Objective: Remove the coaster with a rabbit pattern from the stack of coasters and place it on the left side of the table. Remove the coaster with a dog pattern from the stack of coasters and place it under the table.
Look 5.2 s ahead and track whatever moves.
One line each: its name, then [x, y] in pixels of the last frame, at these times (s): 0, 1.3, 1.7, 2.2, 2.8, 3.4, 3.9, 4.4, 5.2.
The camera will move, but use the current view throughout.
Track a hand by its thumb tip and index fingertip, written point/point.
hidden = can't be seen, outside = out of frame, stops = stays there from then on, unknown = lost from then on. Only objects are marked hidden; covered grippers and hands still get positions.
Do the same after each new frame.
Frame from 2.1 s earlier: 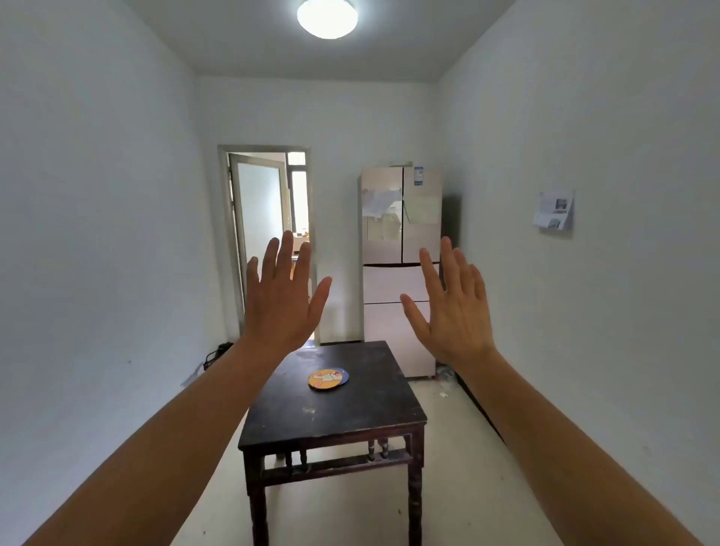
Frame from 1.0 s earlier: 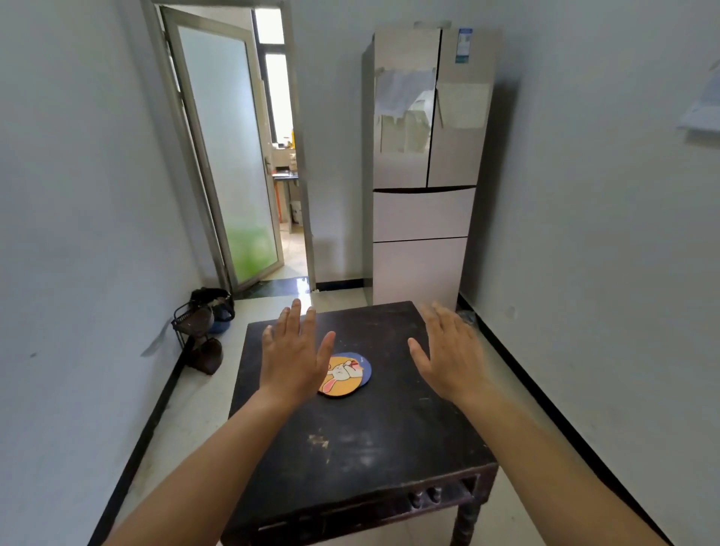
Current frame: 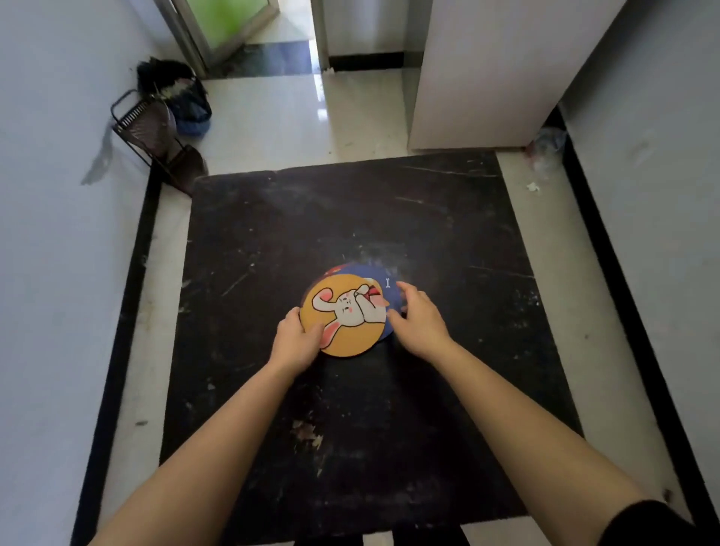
yellow rabbit coaster: [343, 314] [361, 461] stops
left hand: [321, 323]/[307, 316] [318, 469]/[316, 459] [320, 466]/[314, 455] [385, 373]/[366, 332] [625, 382]/[574, 338] [585, 258]/[539, 241] [494, 270]/[451, 291] [441, 322]/[419, 360] [390, 337]/[383, 344]
right hand: [386, 310]/[399, 283] [405, 464]/[405, 454] [402, 459]/[408, 452] [521, 386]/[554, 349] outside [703, 203]/[695, 162] [526, 150]/[496, 125] [434, 219]/[402, 210] [393, 273]/[386, 272]

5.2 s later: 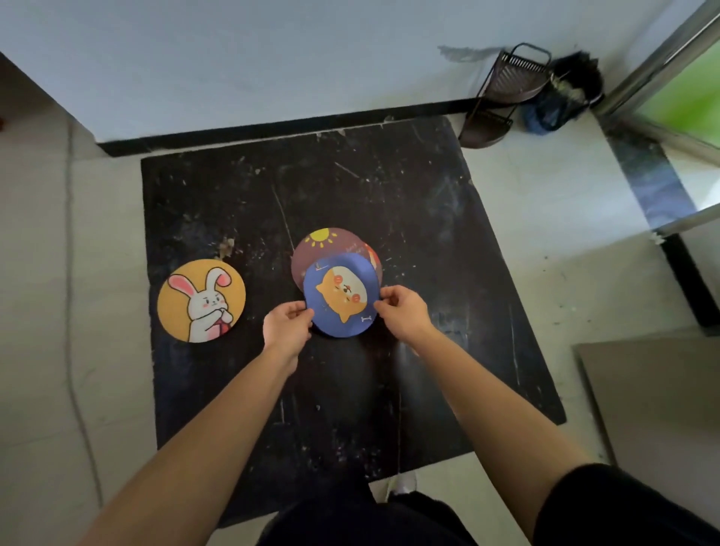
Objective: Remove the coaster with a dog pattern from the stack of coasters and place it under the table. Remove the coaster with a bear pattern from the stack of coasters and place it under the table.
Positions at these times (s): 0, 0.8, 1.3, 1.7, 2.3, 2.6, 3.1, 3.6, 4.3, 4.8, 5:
blue dog coaster: [342, 295] [374, 430] [375, 423] [373, 423] [368, 431] stops
left hand: [309, 310]/[304, 306] [329, 442]/[327, 433] [345, 427]/[313, 423] [338, 422]/[325, 405] [325, 355]/[308, 335] [332, 236]/[299, 200] [594, 246]/[544, 198] outside/[701, 119] [462, 179]/[413, 177] [330, 269]/[308, 297] [318, 278]/[299, 305]
right hand: [376, 305]/[376, 299] [414, 451]/[421, 460] [404, 403]/[408, 372] [417, 423]/[413, 403] [420, 353]/[429, 329] [456, 228]/[473, 182] [719, 222]/outside outside [510, 95]/[497, 60] [350, 215]/[353, 219] [346, 232]/[352, 232]

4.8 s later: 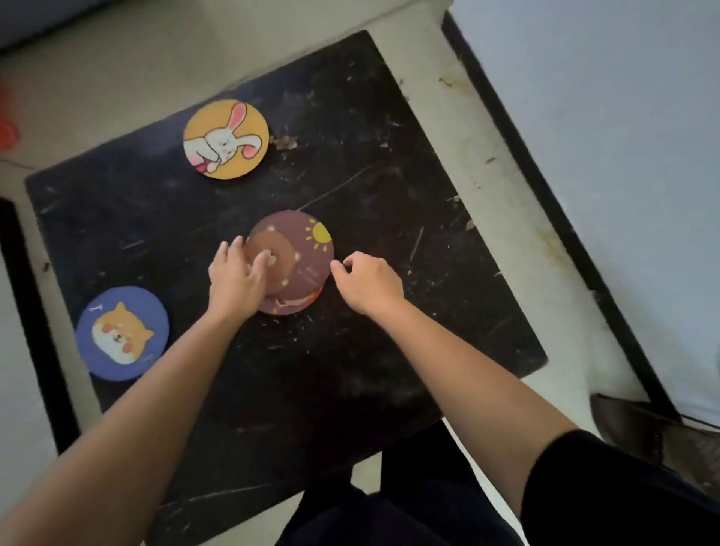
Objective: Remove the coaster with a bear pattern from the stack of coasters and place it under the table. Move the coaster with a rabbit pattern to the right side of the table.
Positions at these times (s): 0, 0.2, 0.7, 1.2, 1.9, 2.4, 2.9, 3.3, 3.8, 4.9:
brown bear coaster with sun: [289, 254] [289, 254] [296, 261] [322, 406] [332, 404] [335, 411] stops
left hand: [262, 252]/[236, 238] [262, 243]/[236, 233] [266, 261]/[272, 255] [284, 427]/[283, 414] [301, 445]/[287, 415] [305, 453]/[290, 420] [239, 443]/[197, 405] [223, 466]/[94, 394] [673, 192]/[574, 139] [291, 228]/[249, 263]
right hand: [334, 259]/[346, 266] [324, 261]/[335, 269] [336, 280]/[344, 266] [360, 390]/[361, 368] [385, 418]/[376, 376] [390, 432]/[378, 384] [397, 379]/[414, 318] [468, 296]/[510, 173] outside [270, 93]/[219, 48]

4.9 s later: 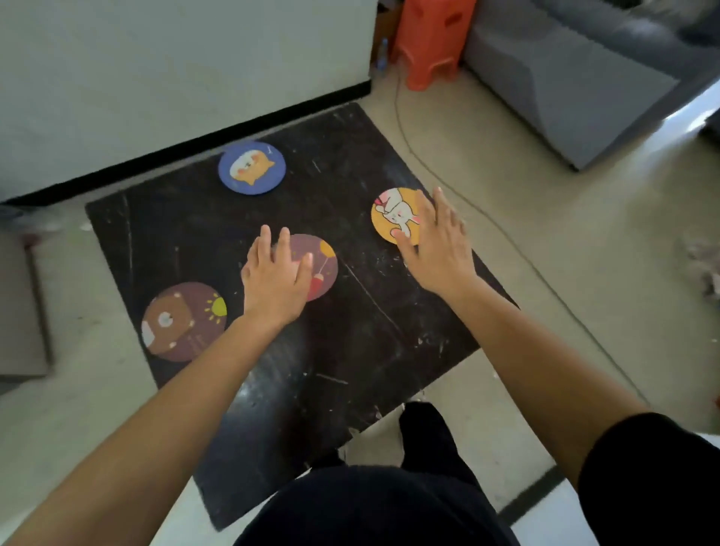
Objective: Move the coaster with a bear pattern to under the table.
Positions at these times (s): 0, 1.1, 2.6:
mauve coaster with pink bear and balloon: [304, 267] [329, 301] [365, 365]
left hand: [306, 257]/[282, 234] [321, 332]/[322, 333] [364, 416]/[337, 395]
right hand: [400, 231]/[423, 196] [353, 281]/[339, 267] [411, 364]/[392, 337]

